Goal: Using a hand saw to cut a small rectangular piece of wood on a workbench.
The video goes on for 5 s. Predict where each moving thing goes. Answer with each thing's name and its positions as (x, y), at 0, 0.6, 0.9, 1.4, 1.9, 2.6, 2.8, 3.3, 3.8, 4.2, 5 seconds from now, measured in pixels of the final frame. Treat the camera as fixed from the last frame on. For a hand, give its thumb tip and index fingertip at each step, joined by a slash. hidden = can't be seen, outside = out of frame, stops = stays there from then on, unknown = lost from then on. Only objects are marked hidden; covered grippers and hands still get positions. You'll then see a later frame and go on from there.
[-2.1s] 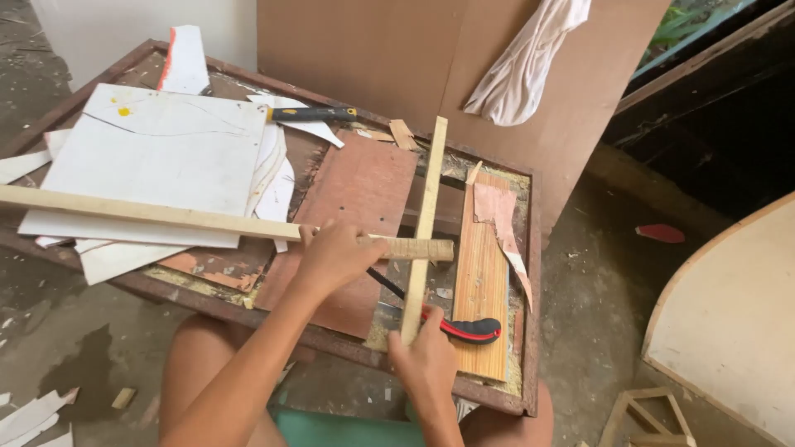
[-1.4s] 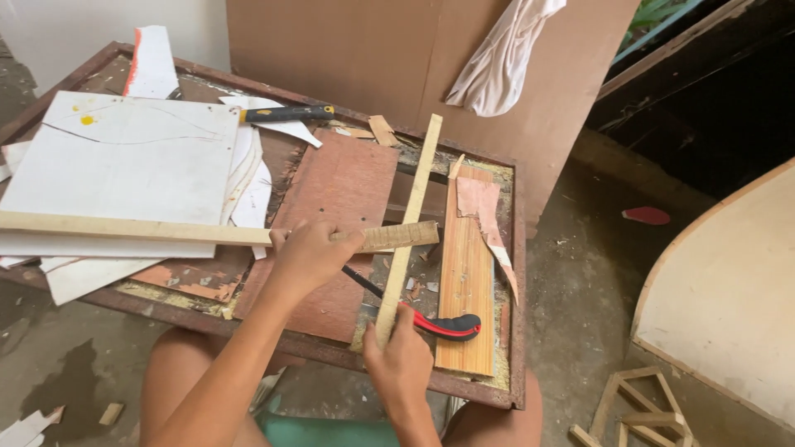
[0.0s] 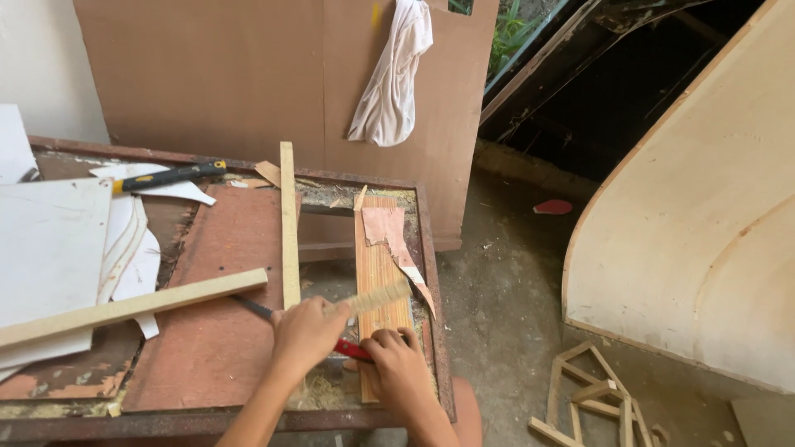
hand saw with red and black handle: (338, 345) (348, 344) (404, 350) (502, 404) (350, 337) (340, 339) (341, 339) (336, 341) (337, 341) (341, 342) (338, 335)
short wooden block: (352, 305) (307, 308) (310, 296) (331, 304) stops
left hand: (345, 303)/(338, 336) (301, 304)/(281, 323) (300, 297)/(294, 315) (325, 302)/(306, 308) (324, 296)/(311, 309) (322, 297)/(309, 305) (324, 296)/(310, 308) (320, 296)/(312, 308) (314, 294)/(311, 309) stops
right hand: (353, 358)/(363, 352) (370, 365)/(378, 358) (433, 379)/(434, 360) (508, 423)/(507, 421) (352, 376)/(348, 389) (345, 373)/(343, 395) (346, 371)/(345, 395) (336, 375)/(332, 395) (339, 376)/(335, 401) (341, 379)/(336, 401) (342, 368)/(340, 397)

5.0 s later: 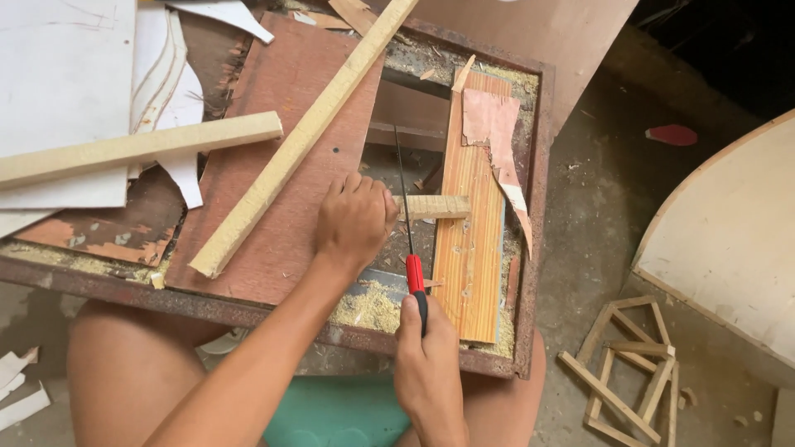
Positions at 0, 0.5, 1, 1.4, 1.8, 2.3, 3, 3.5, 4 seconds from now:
hand saw with red and black handle: (412, 257) (427, 255) (419, 267) (418, 271) (419, 273) (418, 267) (425, 307) stops
right hand: (412, 299)/(404, 331) (428, 301)/(418, 332) (420, 310)/(413, 343) (420, 316)/(414, 345) (421, 318)/(416, 347) (420, 314)/(413, 340) (429, 361)/(420, 376) stops

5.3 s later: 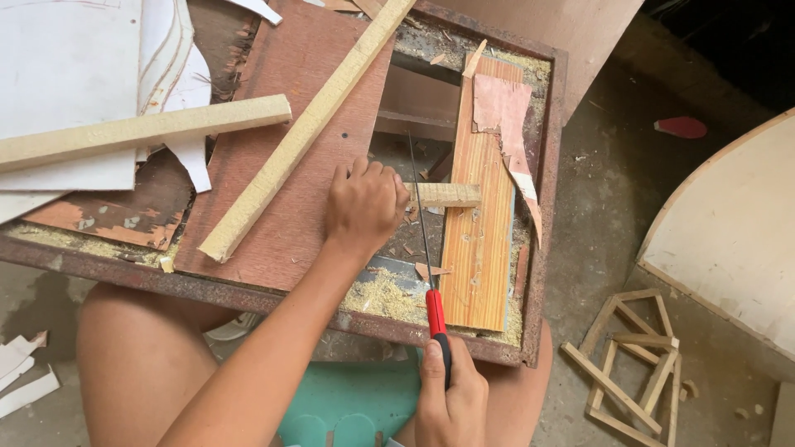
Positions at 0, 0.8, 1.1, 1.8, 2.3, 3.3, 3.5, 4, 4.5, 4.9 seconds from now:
hand saw with red and black handle: (432, 292) (431, 283) (430, 282) (439, 246) (440, 294) (447, 307) stops
right hand: (434, 347)/(426, 361) (432, 331)/(426, 357) (432, 335)/(423, 360) (441, 295)/(431, 326) (445, 349)/(436, 358) (453, 363)/(443, 380) (453, 364)/(441, 383) (454, 369)/(441, 393) (450, 364)/(433, 377) (449, 364)/(435, 385)

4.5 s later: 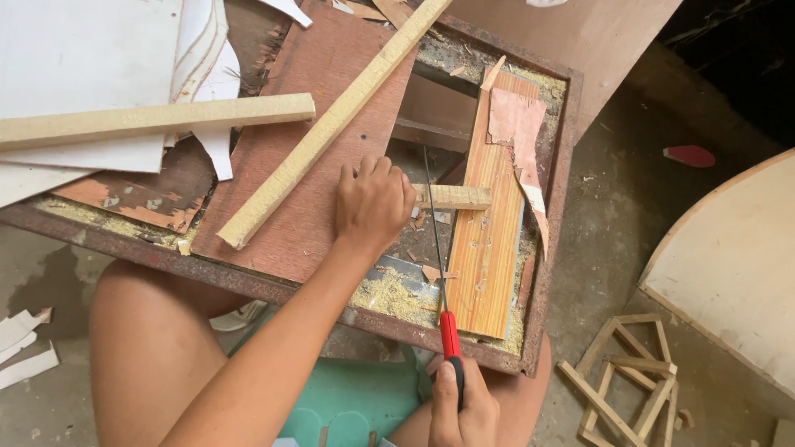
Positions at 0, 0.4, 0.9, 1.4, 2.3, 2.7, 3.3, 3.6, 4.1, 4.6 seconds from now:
hand saw with red and black handle: (447, 314) (448, 314) (443, 317) (439, 311) (446, 294) (447, 299) (440, 294) (441, 293) (447, 282) (440, 275)
right hand: (449, 367)/(431, 379) (448, 367)/(433, 387) (445, 373)/(426, 376) (439, 364)/(428, 383) (447, 345)/(434, 363) (447, 351)/(431, 372) (440, 344)/(429, 364) (439, 343)/(428, 363) (446, 333)/(431, 356) (440, 324)/(431, 349)

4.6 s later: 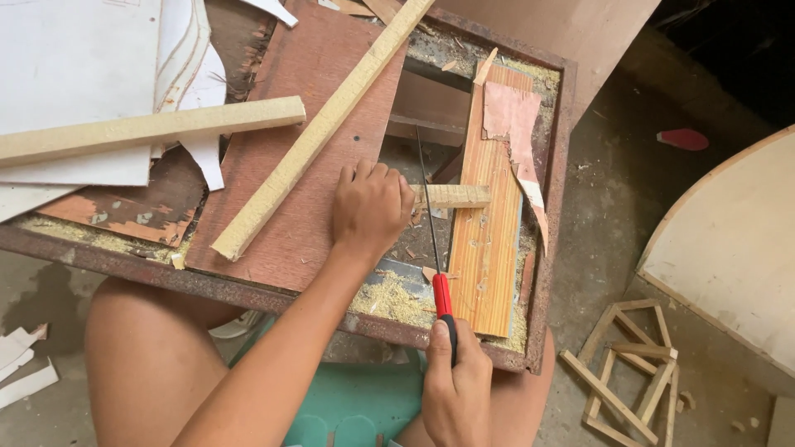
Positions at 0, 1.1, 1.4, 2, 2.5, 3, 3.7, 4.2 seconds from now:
hand saw with red and black handle: (440, 276) (440, 262) (437, 259) (434, 258) (440, 258) (441, 236) (431, 191) (441, 226)
right hand: (442, 326)/(434, 351) (442, 309)/(429, 331) (440, 306)/(431, 330) (435, 300)/(430, 331) (438, 295)/(422, 321) (438, 271)/(422, 300) (421, 215)/(408, 244) (438, 262)/(425, 285)

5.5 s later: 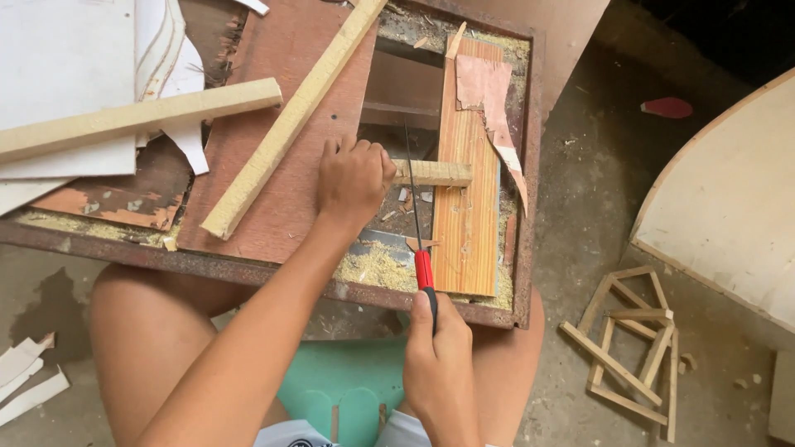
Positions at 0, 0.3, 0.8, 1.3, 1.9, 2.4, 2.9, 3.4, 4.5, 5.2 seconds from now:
hand saw with red and black handle: (421, 253) (413, 219) (414, 209) (414, 197) (419, 201) (415, 202) (414, 200) (415, 202) (512, 225) (439, 225)
short wooden block: (405, 173) (405, 171) (405, 169) (407, 171) (409, 165) (406, 171) (405, 167) (407, 169) (400, 155) (398, 151)
left hand: (382, 153)/(373, 170) (379, 153)/(372, 171) (384, 153)/(374, 169) (385, 153)/(374, 166) (388, 152)/(377, 166) (382, 155)/(375, 172) (382, 151)/(375, 170) (380, 155)/(375, 175) (382, 169)/(388, 144) (386, 144)/(388, 133)
right hand: (425, 295)/(418, 333) (413, 256)/(406, 292) (417, 243)/(403, 269) (413, 229)/(401, 256) (424, 231)/(409, 262) (417, 238)/(412, 272) (412, 234)/(411, 267) (415, 238)/(414, 271) (514, 273)/(487, 299) (440, 269)/(430, 257)

